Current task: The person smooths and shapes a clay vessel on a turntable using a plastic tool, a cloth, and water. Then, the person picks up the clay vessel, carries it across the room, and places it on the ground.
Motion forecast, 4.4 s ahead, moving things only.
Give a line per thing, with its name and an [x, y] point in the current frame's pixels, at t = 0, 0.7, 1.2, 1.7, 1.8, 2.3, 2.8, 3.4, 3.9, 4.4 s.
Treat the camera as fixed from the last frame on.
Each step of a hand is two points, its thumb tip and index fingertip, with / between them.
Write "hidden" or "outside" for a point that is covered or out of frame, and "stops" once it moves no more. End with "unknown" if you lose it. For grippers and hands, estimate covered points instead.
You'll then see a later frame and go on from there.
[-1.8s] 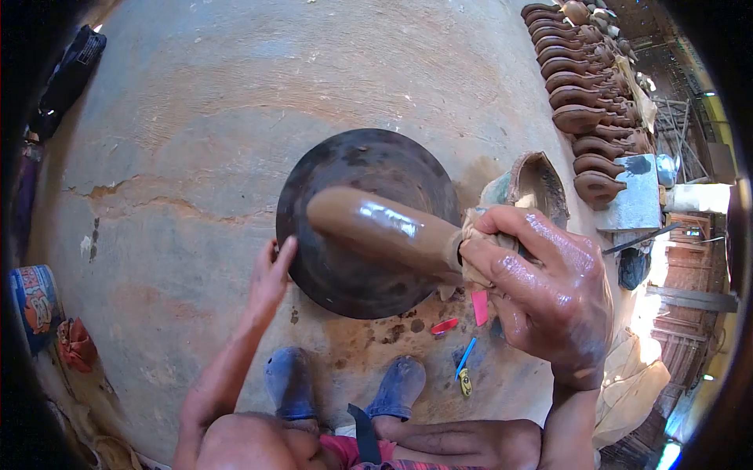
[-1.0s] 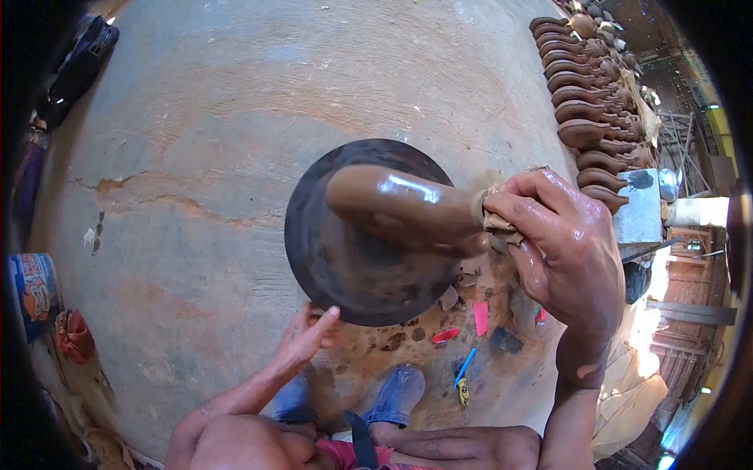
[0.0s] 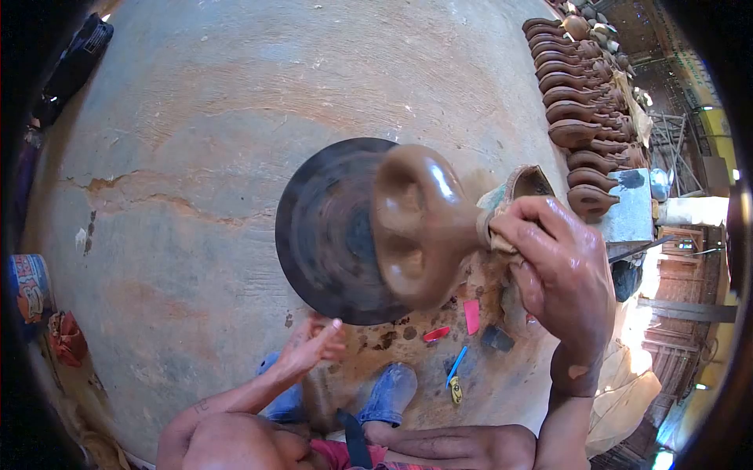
brown clay vessel: [424, 227] [387, 238] [401, 209] [387, 239] [395, 253] [384, 224] [415, 249] [391, 232] [415, 211] [387, 238]
small wet cloth: [497, 229] [467, 262] [485, 212] [463, 262] [478, 260] [465, 212] [489, 257] [451, 246] [491, 220] [468, 273]
left hand: [330, 310]/[323, 305] [273, 226]/[272, 223] [289, 256]/[282, 248] [282, 250]/[273, 241] [272, 228]/[270, 224] [279, 246]/[279, 246] [279, 242]/[279, 242] [322, 310]/[326, 312] [349, 335]/[357, 348] [280, 233]/[273, 213]
right hand: [517, 251]/[502, 224] [490, 289]/[465, 251] [508, 231]/[488, 197] [484, 285]/[467, 248] [495, 288]/[482, 253] [492, 230]/[469, 197] [506, 281]/[490, 247] [474, 270]/[454, 236] [511, 242]/[493, 206] [496, 295]/[473, 256]

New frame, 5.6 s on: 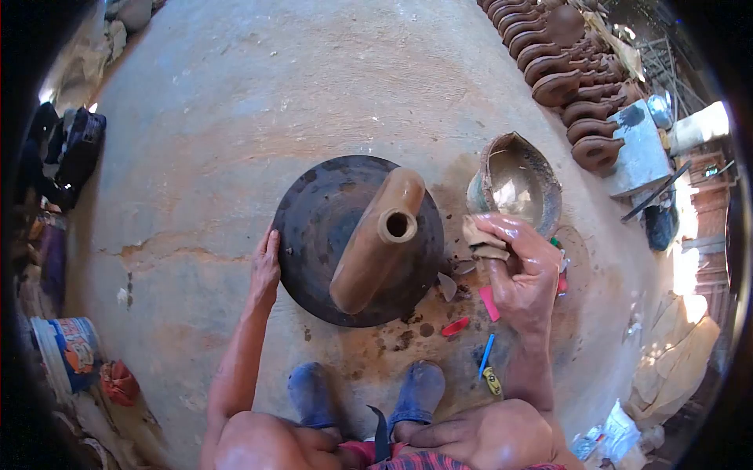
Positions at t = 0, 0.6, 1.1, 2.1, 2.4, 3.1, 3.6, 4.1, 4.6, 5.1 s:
small wet cloth: [484, 240] [498, 261] [515, 308] [524, 338] [524, 356] stops
left hand: [275, 231]/[278, 223] [274, 233]/[279, 224] [276, 218]/[281, 213] [273, 216]/[281, 219] [271, 210]/[275, 213] unknown
right hand: [489, 249]/[484, 220] [499, 263]/[489, 247] [508, 298]/[513, 298] [525, 341]/[526, 340] [535, 347]/[538, 348] [389, 237]/[443, 200] [393, 240]/[440, 188] [400, 233]/[436, 179] [404, 235]/[429, 191] [407, 221]/[445, 182]

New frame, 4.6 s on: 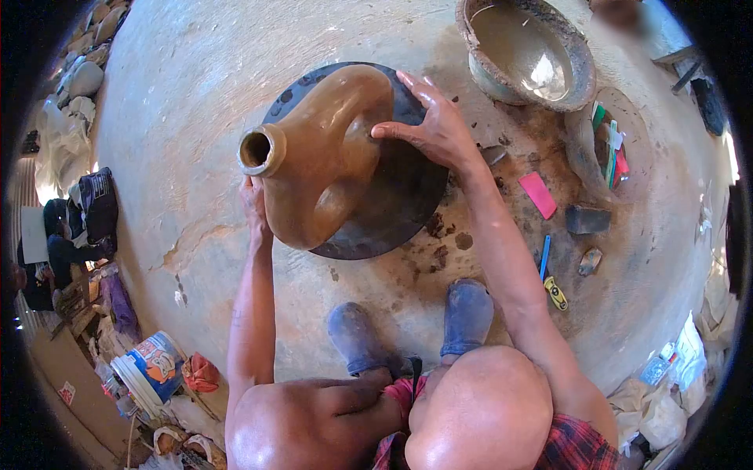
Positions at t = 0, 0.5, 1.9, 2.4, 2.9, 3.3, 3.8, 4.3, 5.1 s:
right hand: [374, 138]/[401, 75] [371, 120]/[407, 57] [374, 115]/[395, 65] [354, 123]/[387, 86] [360, 119]/[357, 69] [382, 147]/[369, 133] [365, 173]/[354, 148] [365, 178]/[353, 153] [374, 168]/[352, 146]

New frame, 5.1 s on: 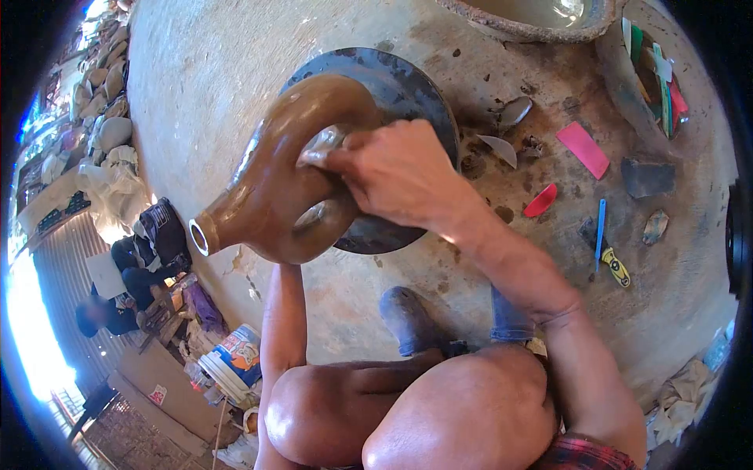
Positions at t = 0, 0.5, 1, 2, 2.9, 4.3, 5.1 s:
brown clay vessel: [296, 170] [296, 170] [296, 170] [300, 174] [299, 141] [282, 160] [282, 160]
left hand: [267, 186]/[276, 179] [263, 185]/[271, 177] [269, 183]/[276, 175] [283, 185]/[287, 175] [291, 208]/[300, 195] [303, 216]/[312, 206] [302, 218]/[312, 210]
right hand: [351, 176]/[324, 159] [348, 186]/[310, 164] [372, 174]/[324, 146] [370, 245]/[312, 210] [340, 247]/[344, 210] [333, 215]/[316, 138] [289, 142]/[265, 98]

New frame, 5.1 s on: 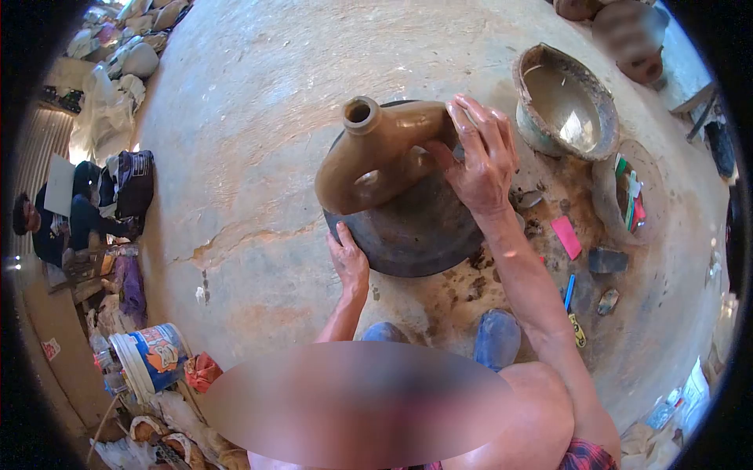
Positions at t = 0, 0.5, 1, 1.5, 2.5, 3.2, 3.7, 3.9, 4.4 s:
brown clay vessel: [379, 155] [379, 155] [379, 155] [371, 161] [363, 163] [361, 158] [333, 165] [333, 165] [342, 161]
round black turntable: [409, 189] [409, 189] [409, 189] [409, 189] [394, 193] [380, 197] [346, 207] [346, 207] [370, 200]
left hand: [338, 222]/[336, 223] [340, 224]/[334, 226] [337, 219]/[331, 218] [338, 220]/[332, 215] [335, 214]/[334, 210] [331, 180]/[330, 176] [332, 187]/[331, 181] stops
right hand: [427, 141]/[453, 103] [461, 124]/[484, 103] [365, 139]/[364, 107] [340, 134]/[366, 104] [353, 134]/[373, 102] [374, 144]/[389, 96] [341, 174]/[344, 111] [358, 153]/[388, 106] [367, 124]/[385, 90]

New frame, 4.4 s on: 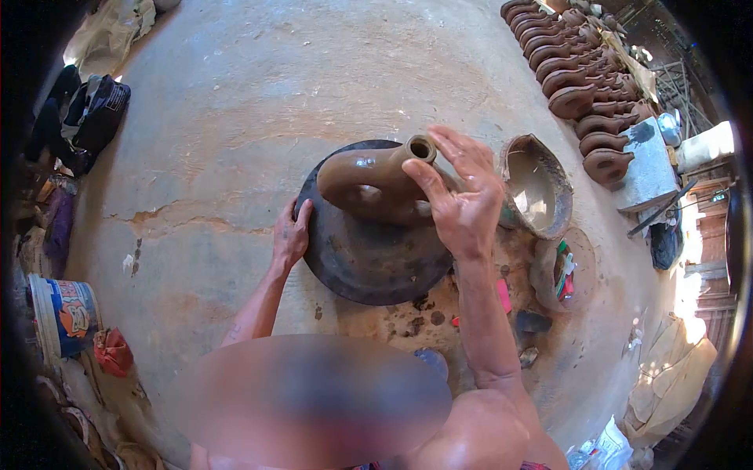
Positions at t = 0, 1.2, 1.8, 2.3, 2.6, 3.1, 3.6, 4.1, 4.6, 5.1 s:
brown clay vessel: [382, 182] [379, 190] [379, 199] [376, 207] [376, 207] [356, 199] [358, 210] [366, 208] [398, 215] [410, 219]
round black turntable: [376, 222] [361, 228] [371, 225] [379, 223] [379, 223] [385, 225] [394, 226] [403, 228] [407, 229] [416, 231]
translucent grey plastic scraper: [460, 276] [460, 276] [460, 276] [460, 276] [460, 276] [470, 274] [421, 265] [462, 202] [463, 210] [494, 210]
left hand: [309, 200]/[304, 195] [328, 260]/[308, 246] [351, 281]/[324, 267] [362, 302]/[360, 309] [385, 331]/[418, 334] [325, 260]/[318, 252] [313, 241]/[308, 240] [320, 253]/[309, 242] [324, 257]/[313, 248] [326, 263]/[312, 251]
right hand: [413, 160]/[434, 138] [341, 233]/[360, 257] [338, 256]/[363, 274] [421, 302]/[429, 313] [414, 323]/[427, 327] [473, 279]/[479, 272] [437, 253]/[435, 241] [472, 221]/[467, 219] [476, 216]/[469, 210] [507, 208]/[499, 203]

